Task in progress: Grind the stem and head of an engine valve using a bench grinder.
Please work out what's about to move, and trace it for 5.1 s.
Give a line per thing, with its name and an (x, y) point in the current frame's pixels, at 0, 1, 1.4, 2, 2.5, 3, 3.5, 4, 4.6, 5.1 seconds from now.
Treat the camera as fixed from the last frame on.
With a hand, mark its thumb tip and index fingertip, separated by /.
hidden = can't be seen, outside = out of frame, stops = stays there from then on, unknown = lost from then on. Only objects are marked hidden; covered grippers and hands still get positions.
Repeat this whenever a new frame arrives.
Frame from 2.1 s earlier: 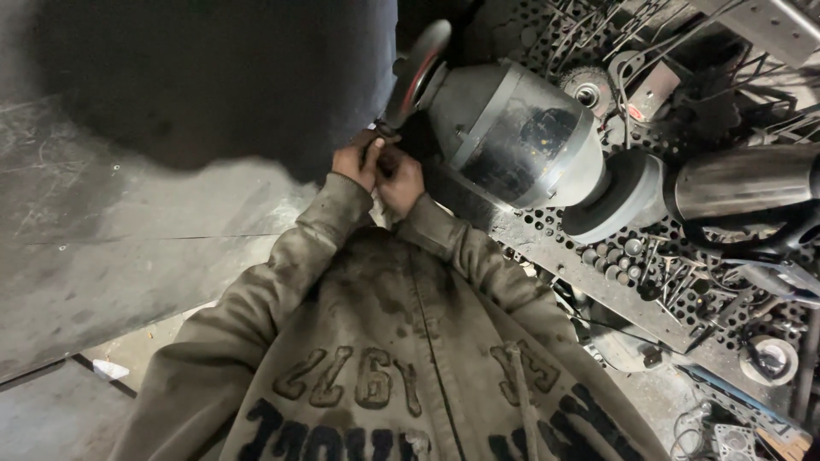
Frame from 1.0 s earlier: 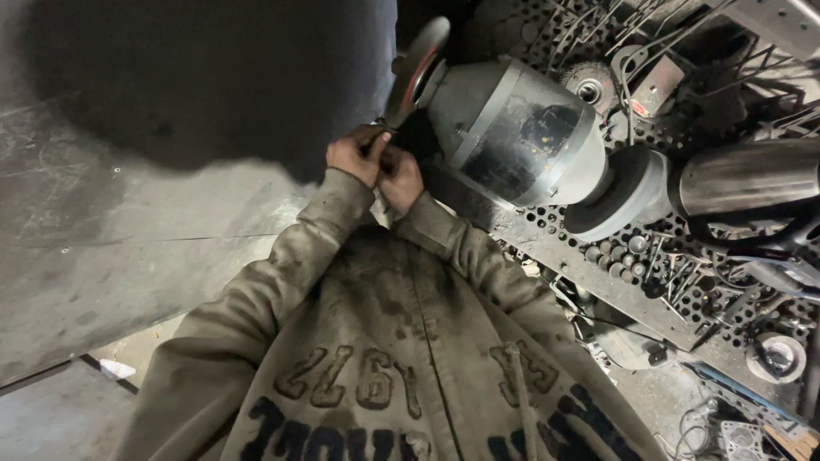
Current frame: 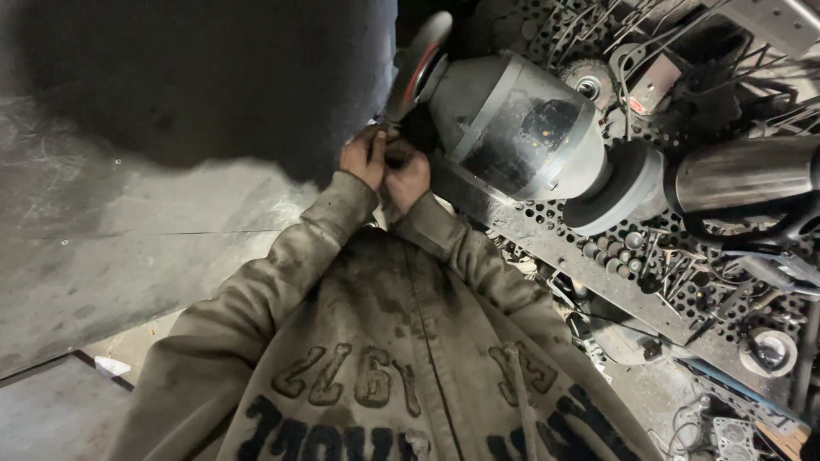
steel engine valve: (388, 132) (392, 122) (397, 121) (408, 122) (407, 124) (407, 126) stops
left hand: (380, 132)/(389, 132) (379, 136)/(376, 120) (387, 127)/(386, 117) (395, 128)/(396, 112) (391, 133)/(389, 117) (389, 130)/(389, 117) (389, 129)/(389, 116) (383, 125)/(384, 116) stops
right hand: (381, 161)/(381, 150) (407, 134)/(417, 135) (408, 130)/(418, 135) (438, 123)/(421, 136) (433, 122)/(416, 137) (436, 123)/(418, 138) (435, 125)/(419, 140) (434, 132)/(422, 140) (435, 134)/(424, 146) (438, 134)/(425, 152)

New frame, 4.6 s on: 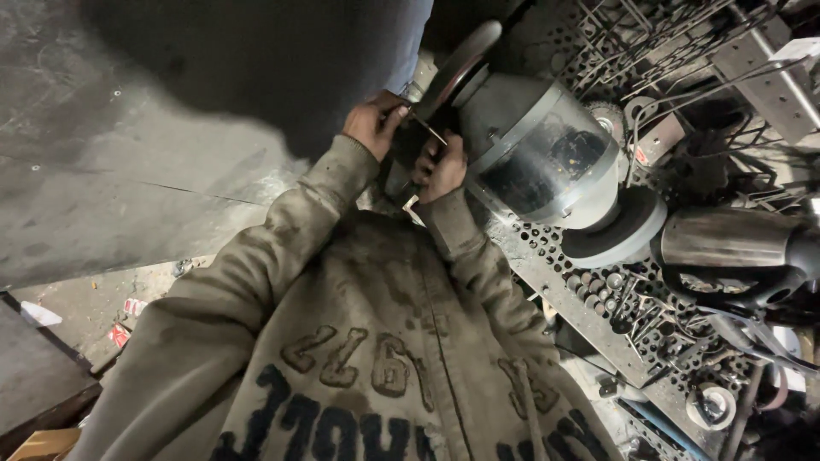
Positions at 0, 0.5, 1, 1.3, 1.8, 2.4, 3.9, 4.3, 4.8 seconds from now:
right hand: (452, 134)/(439, 143) (454, 134)/(438, 150) (435, 136)/(422, 152) (426, 139)/(412, 147) (435, 138)/(420, 141) (444, 135)/(426, 144) (433, 136)/(422, 140) (452, 139)/(437, 145) (423, 141)/(421, 159)

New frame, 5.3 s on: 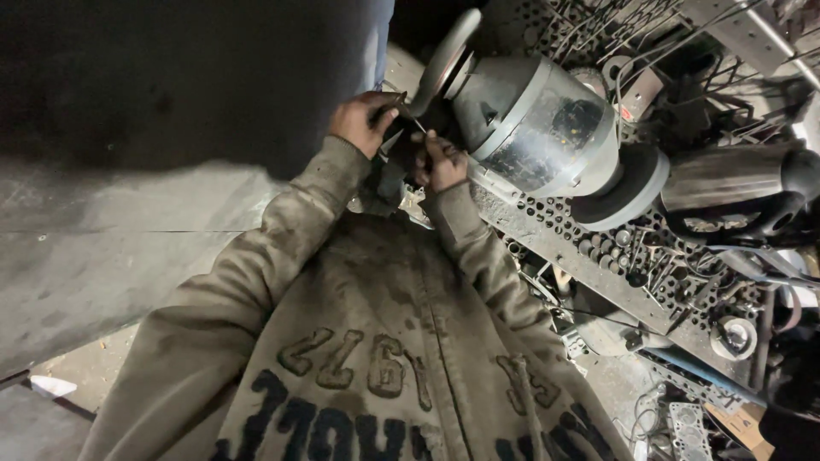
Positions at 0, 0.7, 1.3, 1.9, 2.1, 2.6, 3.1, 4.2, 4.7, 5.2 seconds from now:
steel engine valve: (415, 120) (420, 129) (421, 125) (434, 132) (436, 136) (437, 135) (433, 134) (429, 125) stops
left hand: (395, 111)/(390, 100) (403, 117)/(397, 109) (398, 104)/(399, 104) (412, 136)/(411, 115) (414, 140)/(415, 120) (418, 131)/(416, 121) (413, 129)/(410, 118) (402, 125)/(396, 115) (410, 125)/(403, 117) (420, 130)/(413, 118)
right hand: (431, 132)/(416, 140) (455, 133)/(421, 152) (444, 137)/(423, 146) (463, 139)/(439, 147) (469, 142)/(442, 153) (465, 137)/(438, 157) (464, 132)/(434, 157) (479, 114)/(441, 147) stops

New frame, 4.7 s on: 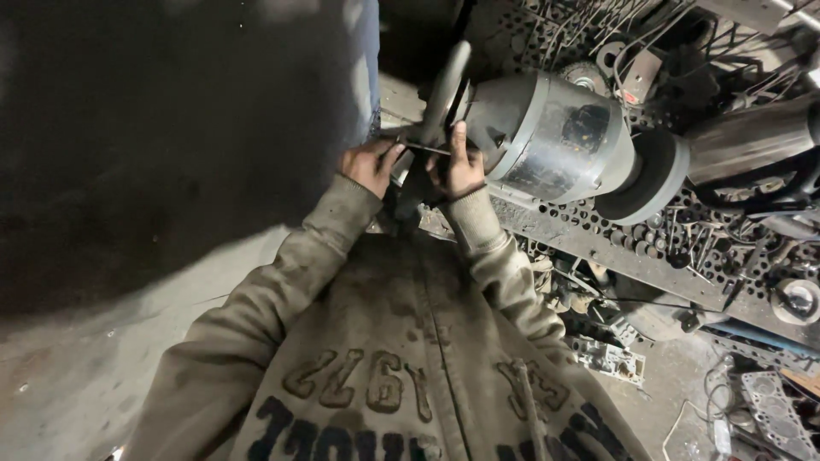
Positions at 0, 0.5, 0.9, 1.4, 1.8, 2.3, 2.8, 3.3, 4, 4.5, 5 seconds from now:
steel engine valve: (422, 146) (422, 146) (421, 149) (418, 144) (416, 147) (402, 149) (396, 154) (397, 154) (395, 154) (394, 148) (396, 156)
left hand: (400, 147)/(394, 142) (410, 151)/(403, 141) (407, 153)/(399, 143) (403, 154)/(398, 139) (395, 155)/(393, 145) (382, 155)/(384, 145) (372, 154)/(373, 150) (375, 156)/(372, 149) (383, 165)/(381, 149) (372, 152)/(376, 146) (375, 145)/(369, 150)
right hand: (464, 123)/(435, 167) (464, 122)/(437, 164) (465, 124)/(436, 153) (455, 123)/(431, 154) (436, 132)/(423, 158) (422, 144)/(418, 158) (414, 149)/(412, 159) (418, 148)/(411, 157) (418, 149)/(411, 159) (419, 144)/(411, 162) (421, 153)/(414, 168)

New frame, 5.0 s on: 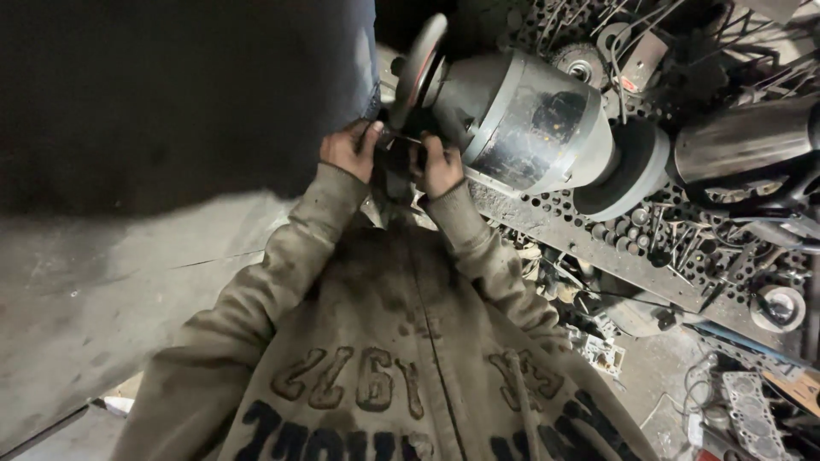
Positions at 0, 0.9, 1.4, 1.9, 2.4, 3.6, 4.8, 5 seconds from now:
steel engine valve: (401, 137) (538, 320) (618, 333) (667, 361) (690, 321) (666, 240) (649, 211) (649, 211)
steel engine valve: hidden hidden hidden hidden hidden hidden (670, 319) (621, 308)
left hand: (380, 125)/(373, 129) (568, 331)/(637, 299) (716, 382)/(751, 358) (756, 393)/(774, 389) (647, 368)/(661, 344) (666, 358)/(661, 329) (673, 329)/(692, 310) (634, 310)/(648, 304)
right hand: (427, 135)/(419, 150) (549, 310)/(554, 291) (610, 357)/(618, 341) (693, 363)/(705, 355) (698, 315)/(709, 310) (674, 242)/(684, 240) (655, 322)/(657, 317) (591, 306)/(597, 291)

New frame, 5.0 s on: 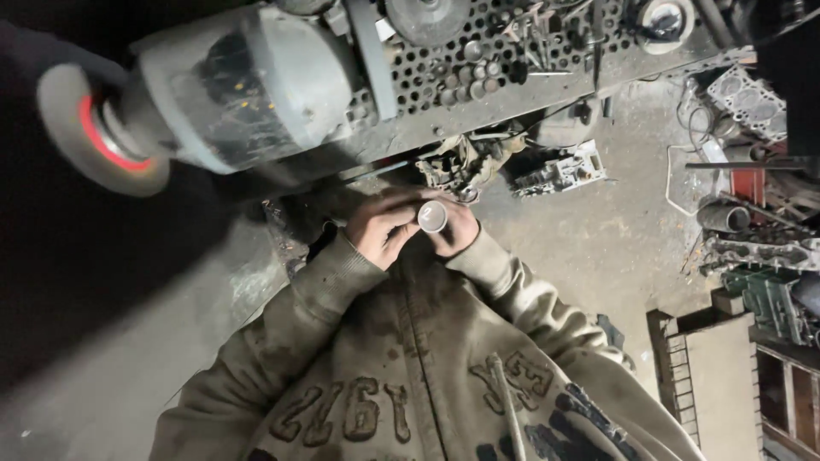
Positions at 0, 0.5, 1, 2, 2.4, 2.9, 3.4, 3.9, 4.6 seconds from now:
steel engine valve: (433, 216) (224, 196) (163, 192) (145, 181) (156, 187) (183, 165) (195, 217) (134, 209) (146, 181)
left hand: (421, 224)/(429, 208) (209, 210)/(238, 201) (140, 208)/(172, 198) (139, 191)/(161, 189) (150, 197)/(166, 188) (185, 159)/(173, 148) (191, 224)/(194, 217) (112, 227)/(110, 209) (149, 202)/(141, 177)
right hand: (427, 223)/(419, 206) (248, 234)/(248, 225) (193, 235)/(194, 226) (177, 221)/(173, 217) (170, 192)/(172, 183) (304, 223)/(310, 220) (268, 213)/(265, 198) (155, 214)/(166, 206) (143, 186)/(164, 180)

